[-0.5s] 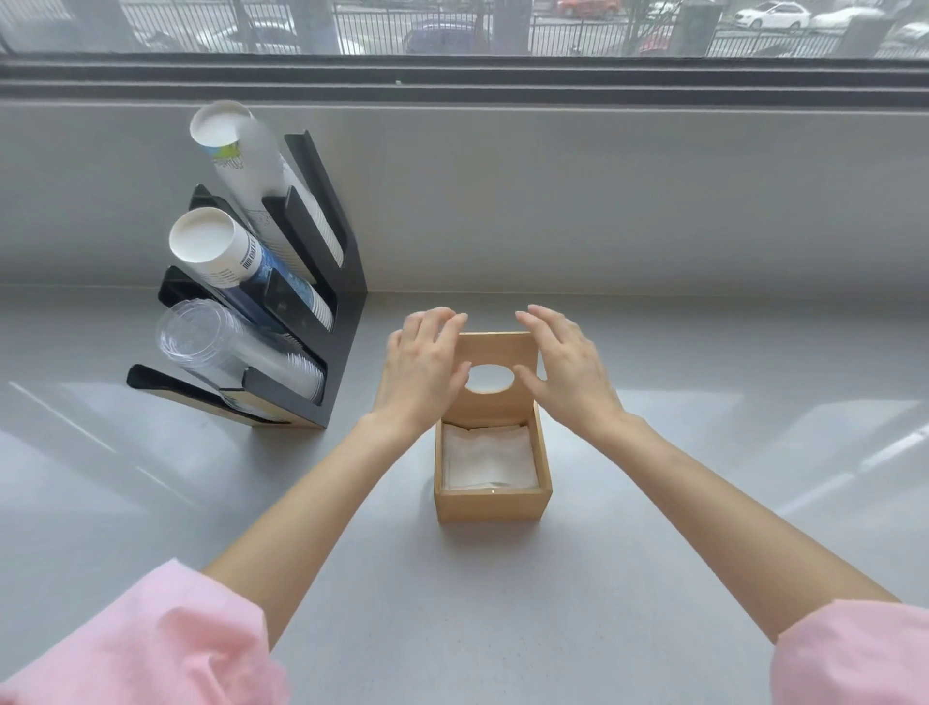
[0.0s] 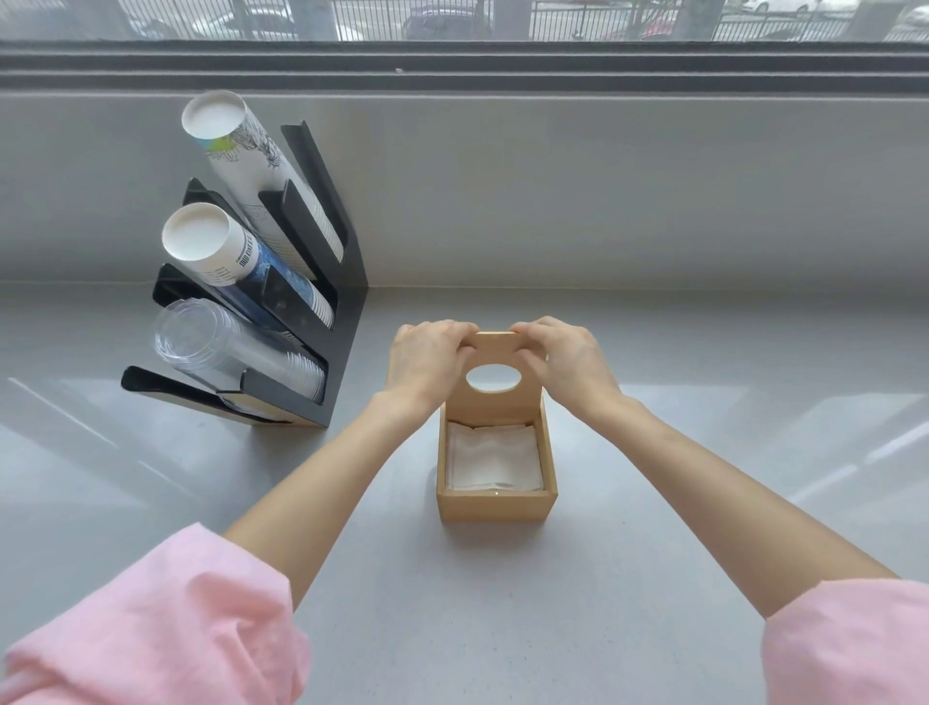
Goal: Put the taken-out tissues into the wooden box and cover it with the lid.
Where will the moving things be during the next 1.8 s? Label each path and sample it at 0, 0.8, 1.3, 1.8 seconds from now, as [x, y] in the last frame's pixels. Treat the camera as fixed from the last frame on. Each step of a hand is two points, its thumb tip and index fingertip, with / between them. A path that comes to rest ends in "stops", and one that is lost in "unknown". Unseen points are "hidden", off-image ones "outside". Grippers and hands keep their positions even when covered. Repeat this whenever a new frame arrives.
wooden box lid with oval hole: [493, 378] [492, 438] [493, 444] [492, 446]
left hand: [465, 334]/[473, 327] [464, 472]/[476, 455] [456, 500]/[474, 485] [463, 501]/[478, 487]
right hand: [525, 344]/[510, 326] [526, 486]/[513, 464] stops

